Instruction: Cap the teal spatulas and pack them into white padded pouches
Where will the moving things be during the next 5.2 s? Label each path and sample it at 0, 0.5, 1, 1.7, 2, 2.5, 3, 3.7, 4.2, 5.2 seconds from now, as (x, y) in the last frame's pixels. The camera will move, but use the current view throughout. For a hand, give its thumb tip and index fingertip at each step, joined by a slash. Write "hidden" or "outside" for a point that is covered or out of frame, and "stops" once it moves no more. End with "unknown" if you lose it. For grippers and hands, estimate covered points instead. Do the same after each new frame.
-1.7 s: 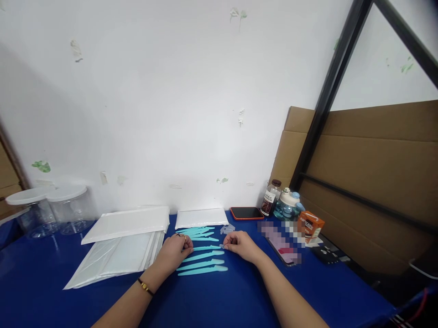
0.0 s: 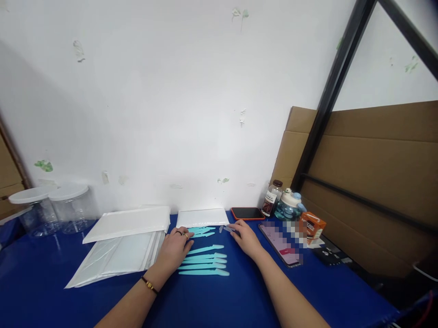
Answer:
teal spatula: (199, 236) (201, 243) (204, 249) (207, 251) stops
teal spatula: hidden hidden hidden (197, 241) (199, 241) (203, 244) (204, 244) (205, 243) (205, 245) (207, 252)
teal spatula: hidden hidden hidden (201, 230) (201, 230) (201, 230) (202, 228) hidden hidden (206, 246)
left hand: (193, 241)/(195, 237) (193, 242)/(192, 248) (197, 243)/(197, 247) (190, 242)/(191, 240) (192, 240)/(190, 246) (195, 241)/(195, 248) (194, 240)/(196, 233) (193, 244)/(195, 245) (192, 246)/(196, 247) (193, 248)/(197, 249)
right hand: (232, 233)/(227, 230) (226, 238)/(224, 242) (222, 241)/(216, 243) (226, 238)/(223, 238) (224, 240)/(217, 241) (217, 242)/(210, 245) (232, 231)/(227, 230) (228, 238)/(225, 241) (228, 241)/(225, 243) (228, 242)/(228, 244)

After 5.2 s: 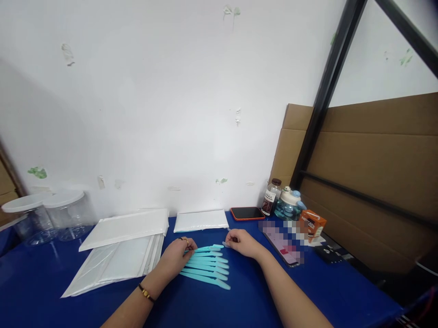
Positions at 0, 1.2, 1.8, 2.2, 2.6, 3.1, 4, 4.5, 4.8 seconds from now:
white padded pouch: (126, 229) (126, 229) (126, 229) (126, 229) (126, 229) (126, 229) (124, 229) (154, 234) (181, 324)
bunch of teal spatulas: hidden (207, 268) (207, 268) (207, 268) (216, 268) (216, 251) (227, 242) (224, 237) (226, 215)
teal spatula: hidden (198, 230) (207, 243) (209, 245) hidden hidden hidden hidden hidden
left hand: (191, 251)/(196, 252) (195, 237)/(198, 233) (197, 242)/(200, 247) (204, 249)/(205, 241) (208, 294)/(212, 254) (208, 261)/(209, 252) (151, 245)/(154, 206) (159, 207)/(173, 196) (187, 298)/(213, 262)
right hand: (228, 244)/(227, 246) (232, 237)/(230, 237) (225, 242)/(222, 242) (223, 241)/(218, 242) (237, 231)/(233, 228) (234, 232)/(234, 223) (218, 235)/(217, 236) (209, 234)/(200, 231) (208, 213)/(195, 203)

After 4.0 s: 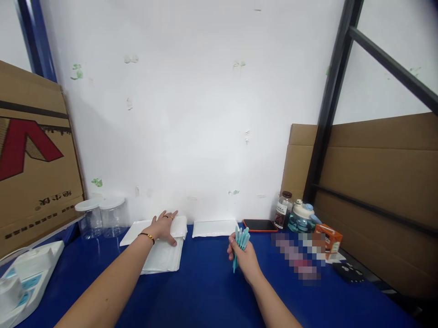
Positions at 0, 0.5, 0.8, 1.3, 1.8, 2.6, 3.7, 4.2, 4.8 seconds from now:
white padded pouch: (153, 230) (183, 229) (205, 290) (212, 303) (215, 305) (220, 271) (215, 226) stops
white padded pouch: hidden hidden (150, 254) (150, 254) (150, 254) (150, 254) (155, 242) (166, 243) (217, 254)
bunch of teal spatulas: (240, 246) (236, 234) (237, 214) (234, 210) (233, 222) hidden hidden hidden hidden
left hand: (174, 245)/(176, 212) (188, 207)/(196, 201) (209, 271)/(227, 253) (214, 282)/(240, 251) (212, 280)/(245, 252) (221, 256)/(228, 248) (171, 257)/(161, 233) (159, 246)/(167, 226) (199, 245)/(202, 240)
right hand: (231, 238)/(230, 240) (224, 229)/(217, 229) (224, 209)/(214, 204) (225, 196)/(220, 204) (220, 223)/(209, 224) (236, 216)/(232, 216) (233, 220)/(235, 219) (223, 232)/(223, 217) (245, 229)/(244, 234)

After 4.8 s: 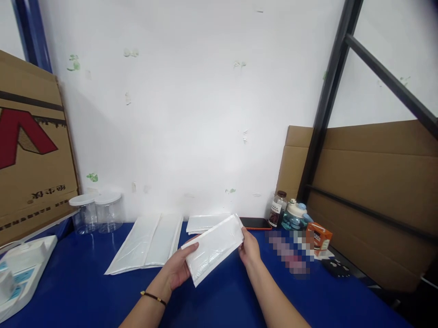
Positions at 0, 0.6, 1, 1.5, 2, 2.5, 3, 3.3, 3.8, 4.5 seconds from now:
white padded pouch: (214, 248) (213, 246) (211, 246) (204, 233) (203, 236) (198, 226) (209, 220) (203, 220) (164, 235) (190, 233)
bunch of teal spatulas: hidden hidden hidden hidden hidden hidden (233, 246) (230, 247) (231, 247) (221, 262)
left hand: (196, 240)/(199, 236) (194, 241)/(184, 226) (210, 260)/(215, 226) (203, 240)/(213, 221) (196, 244)/(206, 223) (205, 227)/(214, 223) (222, 225)/(226, 225) (213, 223)/(219, 222) (162, 242)/(181, 223) (198, 235)/(207, 229)
right hand: (241, 226)/(239, 230) (240, 232)/(234, 229) (239, 247)/(228, 230) (231, 241)/(228, 231) (232, 238)/(233, 231) (236, 231)/(227, 232) (231, 233)/(226, 235) (229, 232)/(229, 242) (243, 233)/(243, 245) (232, 241)/(232, 247)

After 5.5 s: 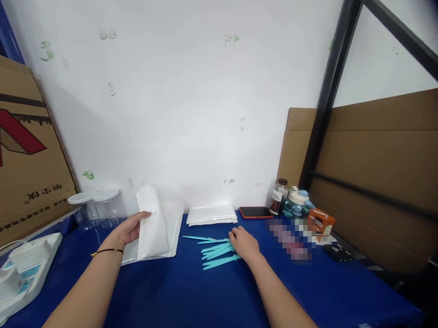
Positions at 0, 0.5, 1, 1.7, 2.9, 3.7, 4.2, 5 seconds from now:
white padded pouch: (152, 224) (151, 235) (149, 238) stops
teal spatula: (199, 238) (199, 238) (211, 231) (212, 224) (208, 217) stops
teal spatula: hidden hidden hidden hidden (218, 245) (216, 237) (217, 235) hidden
left hand: (154, 214)/(157, 214) (158, 217)/(153, 204) (204, 233)/(204, 234) (209, 229)/(209, 225) (216, 246)/(213, 247) (208, 236)/(208, 239) (212, 239)/(210, 238) (213, 244)/(212, 242)
right hand: (232, 232)/(233, 238) (235, 235)/(231, 238) (223, 233)/(222, 231) (230, 230)/(229, 231) (230, 245)/(232, 244) (229, 238)/(231, 238) (231, 242)/(233, 241) (232, 247)/(232, 245)

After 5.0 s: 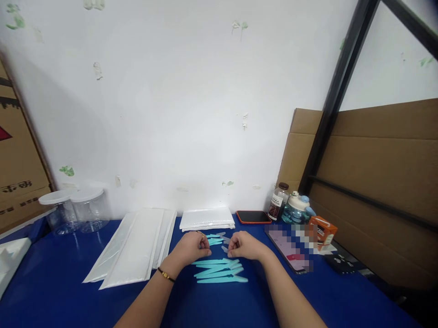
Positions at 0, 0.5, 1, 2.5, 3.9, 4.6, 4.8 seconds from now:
teal spatula: hidden hidden (218, 275) (218, 255) hidden hidden hidden
teal spatula: (221, 280) (221, 280) (221, 280) (221, 280) (220, 280) (208, 269) (208, 268)
left hand: (209, 254)/(207, 251) (202, 248)/(201, 251) (214, 269)/(212, 264) (211, 255)/(208, 258) (220, 285)/(219, 277) (201, 262)/(200, 261) (203, 274)/(204, 268)
right hand: (230, 257)/(230, 255) (231, 251)/(232, 249) (236, 270)/(234, 265) (234, 258)/(233, 254) (241, 284)/(237, 277) (239, 247)/(235, 249) (227, 252)/(226, 253)

